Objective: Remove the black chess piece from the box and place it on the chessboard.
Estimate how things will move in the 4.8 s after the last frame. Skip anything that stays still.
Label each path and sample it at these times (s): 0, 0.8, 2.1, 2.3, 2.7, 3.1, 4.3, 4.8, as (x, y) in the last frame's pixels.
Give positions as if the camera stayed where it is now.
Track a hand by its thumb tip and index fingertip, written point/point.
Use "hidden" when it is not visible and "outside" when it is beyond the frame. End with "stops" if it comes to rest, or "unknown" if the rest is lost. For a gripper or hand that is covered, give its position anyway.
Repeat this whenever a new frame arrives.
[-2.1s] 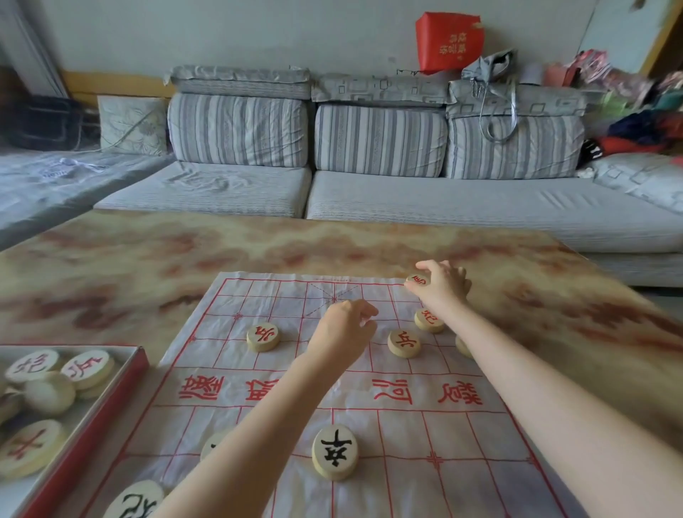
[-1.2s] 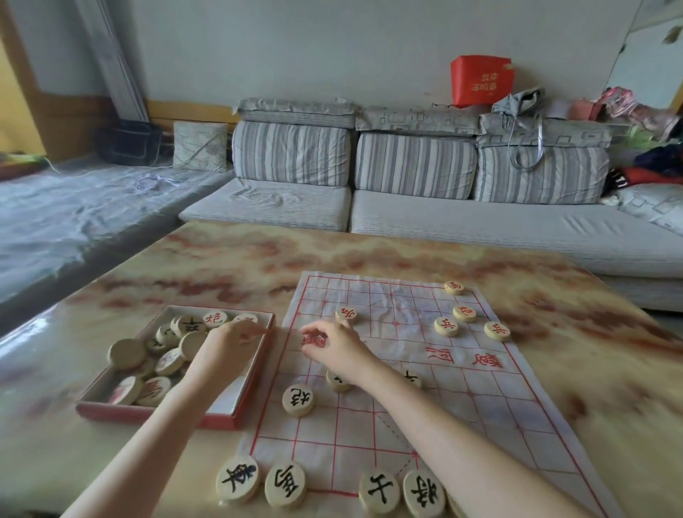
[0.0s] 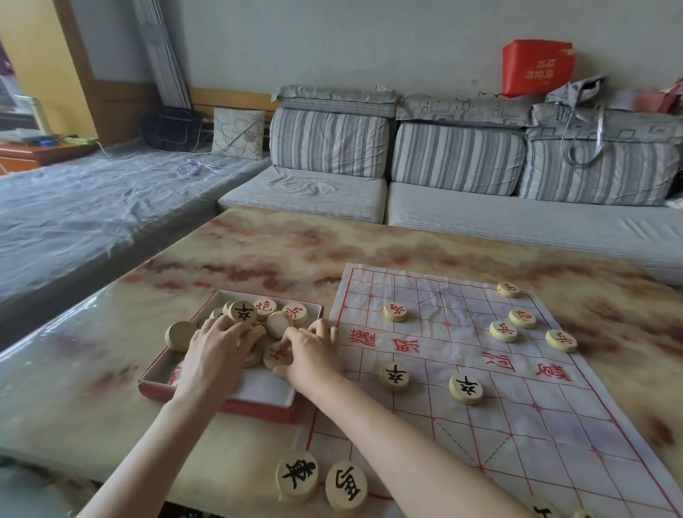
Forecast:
black elephant chess piece: (249, 337) (251, 349) (384, 355) (386, 361) (383, 376) (376, 470) (368, 483) (368, 483)
red advisor chess piece: (276, 356) (278, 355) (464, 383) (473, 383) (500, 399) (508, 417) (463, 326) (426, 276)
left hand: (260, 330)/(254, 333) (263, 363)/(257, 326) (407, 383)/(396, 340) (412, 391)/(401, 347) (410, 414)/(399, 367) outside/(407, 457) (422, 338)/(420, 327) (407, 300)/(407, 291)
right hand: (273, 361)/(281, 341) (275, 358)/(282, 334) (452, 397)/(455, 361) (464, 401)/(465, 363) (486, 418)/(489, 380) (492, 436)/(495, 394) (452, 340)/(458, 316) (416, 287)/(424, 269)

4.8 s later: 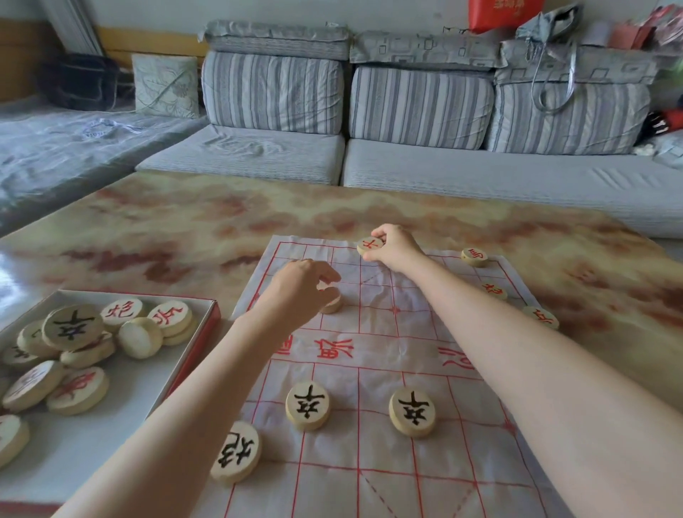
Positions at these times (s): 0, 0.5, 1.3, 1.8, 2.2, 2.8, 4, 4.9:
black chariot chess piece: (140, 337) (140, 337) (135, 355) (131, 367) (137, 366) (195, 340) (331, 369) outside
red soldier chess piece: (169, 316) (169, 316) (169, 316) (165, 322) (169, 316) (298, 301) (394, 305) (394, 305)
left hand: (337, 283)/(340, 271) (319, 285)/(321, 274) (159, 312)/(159, 281) (144, 378)/(141, 370) (145, 377)/(133, 328) (209, 352)/(199, 309) (359, 389)/(345, 337) outside
right hand: (359, 262)/(371, 238) (350, 250)/(368, 234) (200, 302)/(196, 277) (159, 333)/(173, 301) (149, 335)/(170, 295) (280, 319)/(296, 281) (438, 331)/(435, 310) outside

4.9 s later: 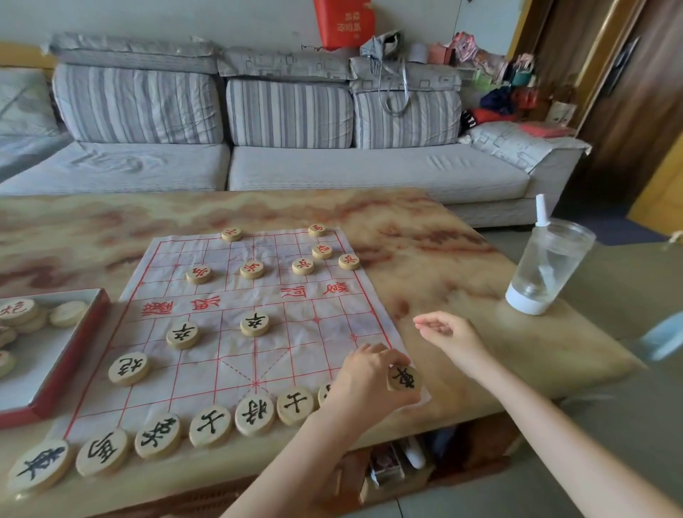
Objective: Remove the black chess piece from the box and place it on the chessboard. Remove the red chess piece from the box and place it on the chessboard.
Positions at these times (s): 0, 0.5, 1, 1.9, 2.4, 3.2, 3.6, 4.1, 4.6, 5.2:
red chariot chess piece: hidden hidden hidden hidden hidden outside (98, 342) (141, 293) (153, 241) (158, 238)
red chariot chess piece: outside outside outside outside outside (66, 347) (176, 328) (205, 294) (186, 244) (205, 236)
left hand: (419, 387)/(410, 357) (426, 390)/(409, 349) (284, 347)/(275, 317) outside outside (17, 373)/outside (124, 353)/(108, 316) (161, 304)/(144, 279) (166, 241)/(148, 234) (169, 239)/(152, 230)
right hand: (419, 330)/(411, 324) (418, 336)/(410, 329) (376, 325)/(367, 315) (11, 363)/(12, 348) outside (61, 368)/(73, 318) (172, 347)/(176, 304) (202, 309)/(205, 275) (189, 259)/(187, 232) (208, 250)/(207, 225)

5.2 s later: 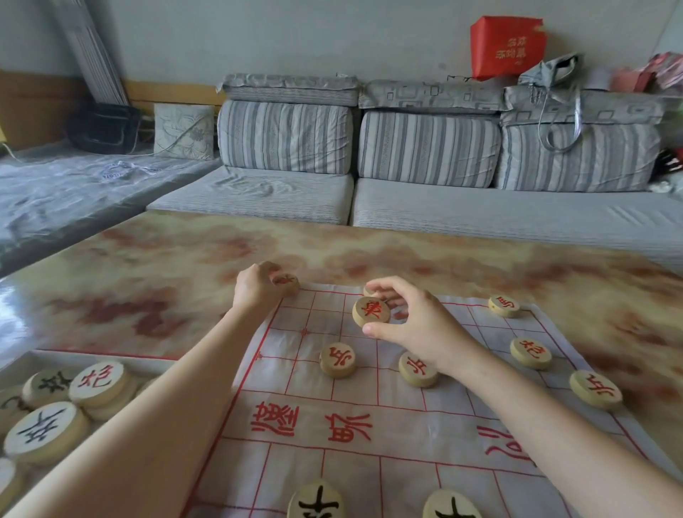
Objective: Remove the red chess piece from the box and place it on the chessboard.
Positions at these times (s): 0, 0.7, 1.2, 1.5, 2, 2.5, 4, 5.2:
red chariot chess piece: (371, 311) (553, 313) (541, 308) stops
red horse chess piece: hidden hidden hidden hidden hidden outside outside (145, 418)
red soldier chess piece: outside outside outside outside outside outside (91, 498) (263, 346)
left hand: (298, 287)/(280, 270) (456, 326)/(450, 309) (441, 338)/(435, 321) (400, 341)/(397, 323) (112, 431)/(126, 407) outside outside (165, 428)/(158, 381)
right hand: (361, 326)/(363, 284) (536, 323)/(548, 295) (528, 317)/(544, 291) (490, 316)/(487, 290) (217, 454)/(218, 404) outside/(52, 480) outside/(74, 454) (246, 357)/(261, 319)

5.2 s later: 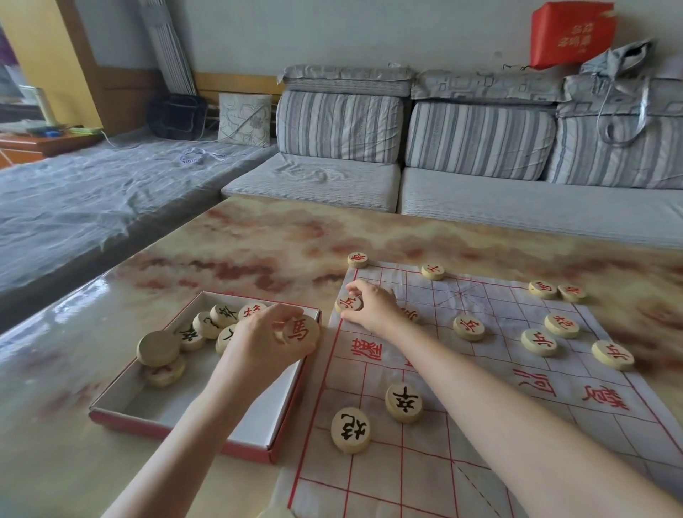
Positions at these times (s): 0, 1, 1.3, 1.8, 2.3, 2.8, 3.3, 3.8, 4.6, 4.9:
red horse chess piece: (301, 332) (384, 262) stops
red cannon chess piece: (253, 312) (253, 312) (253, 312) (253, 312) (253, 312) (255, 317) (247, 341) (244, 335) (376, 312) (385, 308)
red elephant chess piece: (290, 328) (290, 328) (290, 328) (290, 328) (290, 328) (281, 325) (277, 346) (276, 338) (422, 298) (426, 277)
left hand: (314, 338)/(306, 312) (388, 260)/(383, 261) (393, 264)/(386, 251) (345, 272)/(348, 261) (252, 328)/(254, 305) (269, 325)/(256, 304) (256, 357)/(252, 324) (254, 359)/(248, 321) (385, 333)/(378, 298) (395, 326)/(386, 294)
right hand: (341, 309)/(348, 284) (444, 290)/(435, 277) (438, 295)/(431, 281) (385, 296)/(377, 279) (294, 339)/(284, 316) (282, 310)/(285, 304) (274, 336)/(291, 329) (265, 347)/(279, 323) (410, 310)/(422, 286) (419, 283)/(429, 266)

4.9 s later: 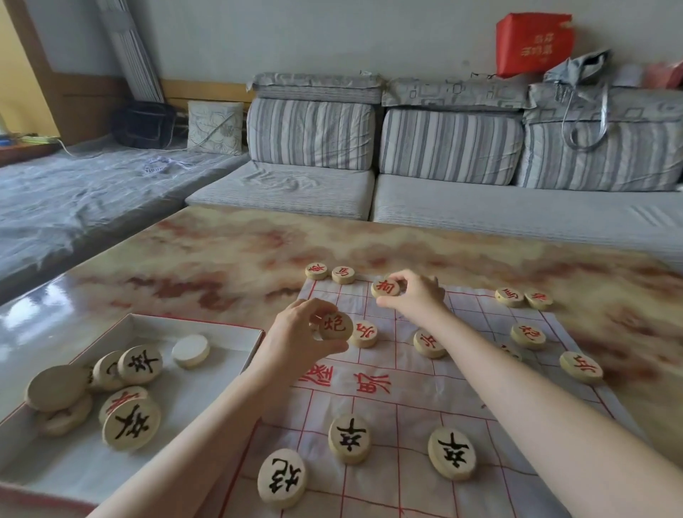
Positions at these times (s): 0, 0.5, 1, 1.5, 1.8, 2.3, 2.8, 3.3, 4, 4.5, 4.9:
red cannon chess piece: (335, 326) (322, 310) (334, 299) (333, 309) stops
red elephant chess piece: (385, 288) (374, 278) stops
black soldier chess piece: (131, 424) (131, 424) (131, 424) (131, 424) (130, 424) (129, 423) (151, 410) (278, 394) (256, 415) stops
red general chess piece: (123, 403) (123, 403) (123, 403) (123, 403) (123, 403) (123, 403) (124, 404) (128, 390) (164, 387) (351, 327) (457, 297)
left hand: (346, 346)/(337, 310) (330, 326)/(323, 294) (343, 309)/(333, 287) (339, 302)/(324, 283) (274, 309)/(276, 295) (120, 411)/(140, 389) (145, 423)/(138, 386) (146, 415)/(138, 374) (184, 413)/(175, 366) (373, 336)/(360, 313) (472, 296)/(455, 281)
right hand: (376, 295)/(389, 276) (361, 282)/(378, 270) (378, 281)/(377, 272) (376, 300)/(372, 289) (322, 317)/(316, 305) (135, 436)/(150, 386) (129, 424)/(153, 381) (259, 410)/(274, 368) (264, 394)/(274, 362) (415, 364)/(405, 346) (528, 336)/(521, 322)

